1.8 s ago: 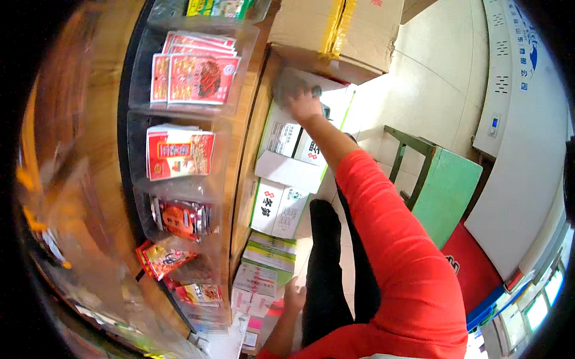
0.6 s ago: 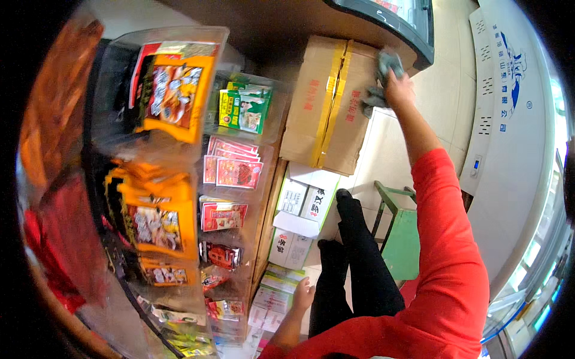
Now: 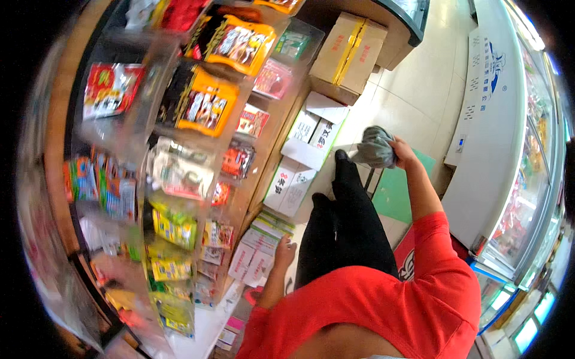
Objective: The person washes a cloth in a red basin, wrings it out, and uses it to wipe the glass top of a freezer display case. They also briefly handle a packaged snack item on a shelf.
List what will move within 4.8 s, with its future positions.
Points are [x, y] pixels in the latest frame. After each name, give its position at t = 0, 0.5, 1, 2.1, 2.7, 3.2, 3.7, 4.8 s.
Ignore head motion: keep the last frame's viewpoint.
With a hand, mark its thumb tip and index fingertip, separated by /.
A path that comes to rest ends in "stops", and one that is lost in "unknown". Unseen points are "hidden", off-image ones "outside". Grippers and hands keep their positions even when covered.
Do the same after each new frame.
grey-green cloth: [376, 149] [365, 150] [325, 179] [274, 166] [281, 234] [312, 200] [281, 162] [278, 195]
left hand: [295, 244]/[289, 235] [314, 271]/[305, 264] [322, 288]/[317, 282] [337, 295]/[336, 292] [345, 303]/[343, 299] [353, 295]/[352, 292] [360, 284]/[362, 281] [359, 284]/[359, 282]
right hand: [386, 141]/[380, 136] [369, 146]/[375, 135] [330, 176]/[332, 166] [263, 188]/[269, 180] [283, 235]/[276, 230] [311, 194]/[311, 190] [274, 156]/[275, 154] [274, 193]/[270, 191]

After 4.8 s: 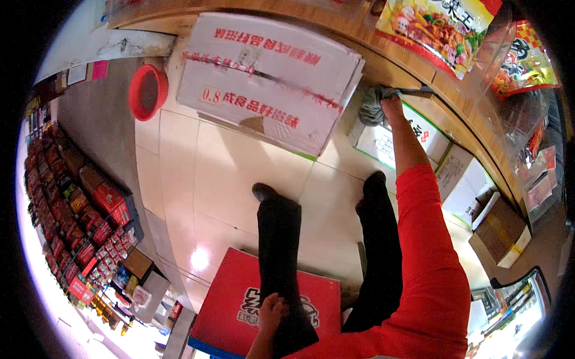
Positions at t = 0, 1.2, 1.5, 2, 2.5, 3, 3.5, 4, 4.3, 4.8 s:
grey-green cloth: [373, 107] [100, 225] [79, 188] [144, 104] [159, 96] [154, 92] [141, 101] [144, 104] [145, 101] [147, 99]
left hand: [279, 301]/[277, 294] [187, 287]/[187, 276] [158, 257]/[157, 246] [127, 177]/[129, 171] [149, 125]/[145, 120] [149, 99]/[157, 100] [134, 100]/[139, 93] [138, 92]/[147, 90] [140, 89]/[150, 91] [144, 90]/[152, 92]
right hand: [377, 101]/[378, 93] [117, 268]/[108, 229] [68, 177]/[82, 175] [148, 113]/[157, 104] [162, 100]/[166, 84] [155, 94]/[154, 83] [140, 95]/[147, 83] [146, 89]/[148, 89] [147, 91]/[149, 91] [140, 99]/[154, 93]

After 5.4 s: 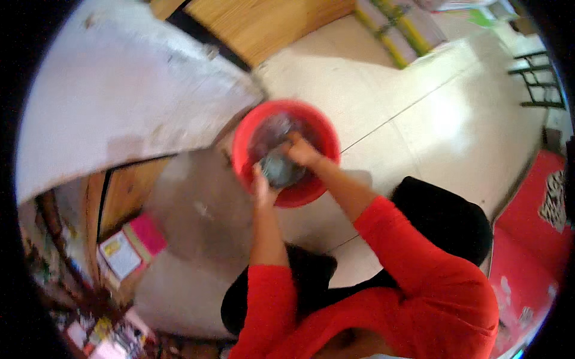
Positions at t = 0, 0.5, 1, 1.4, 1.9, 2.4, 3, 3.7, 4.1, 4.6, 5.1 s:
grey-green cloth: [280, 168] [261, 174] [257, 172] [274, 170] [267, 173] [265, 184] [270, 169] [265, 183] [271, 182] [277, 180] [266, 180]
left hand: [256, 163]/[269, 161] [252, 170]/[267, 168] [248, 170]/[262, 165] [257, 170]/[268, 165] [245, 170]/[264, 164] [250, 174]/[260, 166] [270, 169]/[257, 169] [244, 178]/[255, 170] [254, 170]/[260, 165] [261, 168]/[257, 168] [238, 180]/[253, 167]
right hand: [282, 149]/[283, 140] [257, 175]/[257, 162] [251, 205]/[242, 190] [275, 159]/[281, 141] [269, 177]/[265, 160] [261, 213]/[251, 198] [286, 166]/[289, 151] [253, 220]/[243, 201] [261, 176]/[267, 164] [279, 174]/[281, 156] [262, 218]/[245, 207]

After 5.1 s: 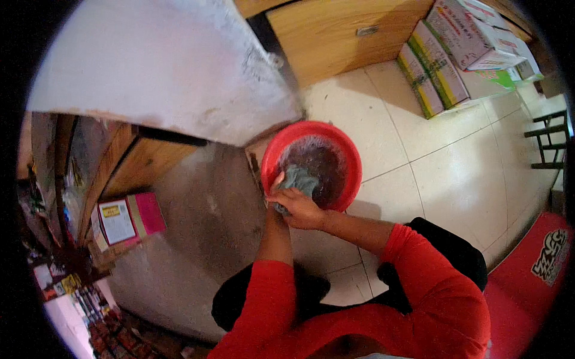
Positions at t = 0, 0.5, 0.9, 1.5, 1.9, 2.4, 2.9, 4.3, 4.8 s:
grey-green cloth: [297, 184] [296, 180] [308, 183] [295, 179] [291, 181] [302, 179] [288, 185] [310, 182] [310, 179]
left hand: [269, 176]/[287, 169] [288, 174]/[294, 171] [299, 173]/[283, 176] [279, 174]/[290, 173] [281, 171]/[291, 169] [294, 175]/[293, 173] [291, 178]/[296, 172] [293, 171]/[294, 174] [292, 170]/[305, 166]
right hand: [284, 217]/[272, 201] [283, 201]/[284, 191] [316, 166]/[321, 158] [281, 204]/[276, 192] [278, 211]/[278, 200] [310, 165]/[318, 157] [291, 193]/[285, 176] [303, 170]/[301, 161] [313, 154]/[306, 156]

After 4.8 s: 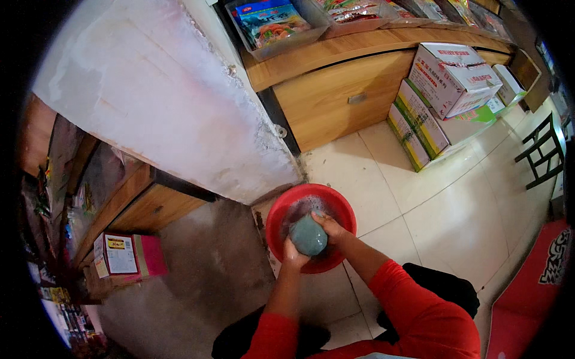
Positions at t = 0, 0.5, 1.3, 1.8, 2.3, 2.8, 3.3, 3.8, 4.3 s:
grey-green cloth: [308, 236] [301, 233] [313, 233] [307, 244] [308, 247] [310, 239] [311, 238] [323, 66] [277, 79]
left hand: [292, 228]/[304, 224] [286, 228]/[308, 225] [312, 234]/[314, 224] [329, 265]/[334, 259] [329, 263]/[331, 255] [307, 250]/[310, 239] [292, 229]/[293, 224] [305, 283]/[308, 262] [312, 277]/[313, 259]
right hand: [310, 213]/[305, 215] [293, 227]/[295, 221] [306, 215]/[296, 221] [285, 240]/[287, 248] [297, 244]/[299, 243] [300, 216]/[296, 231] [314, 247]/[313, 227] [319, 77]/[335, 51] [275, 83]/[266, 72]

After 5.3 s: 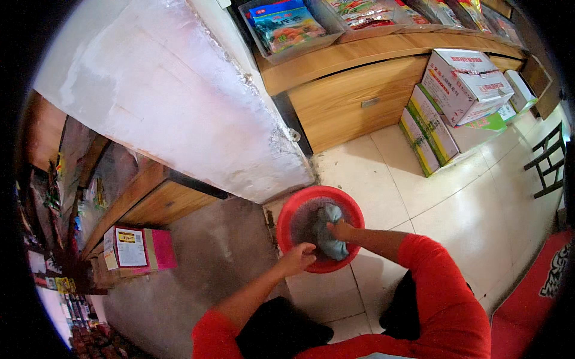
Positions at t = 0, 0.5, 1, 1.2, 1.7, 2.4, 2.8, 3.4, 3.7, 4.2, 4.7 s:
grey-green cloth: [331, 232] [321, 247] [308, 235] [312, 236] [309, 237] [312, 235] [302, 240] [302, 230] [308, 237] [302, 229] [304, 223]
left hand: [314, 260]/[312, 248] [321, 248]/[313, 240] [293, 230]/[311, 227] [293, 231]/[311, 225] [295, 227]/[307, 222] [297, 225]/[311, 226] [285, 224]/[301, 221] [293, 223]/[301, 218] [298, 222]/[299, 218] [291, 220]/[300, 217] [299, 213]/[293, 212]
right hand: [325, 226]/[338, 222] [314, 242]/[318, 221] [303, 237]/[300, 222] [294, 255]/[294, 246] [311, 219]/[315, 215] [308, 224]/[312, 220] [300, 231]/[296, 229] [296, 235]/[303, 219] [306, 221]/[306, 219] [302, 238]/[301, 216] [310, 208]/[300, 212]

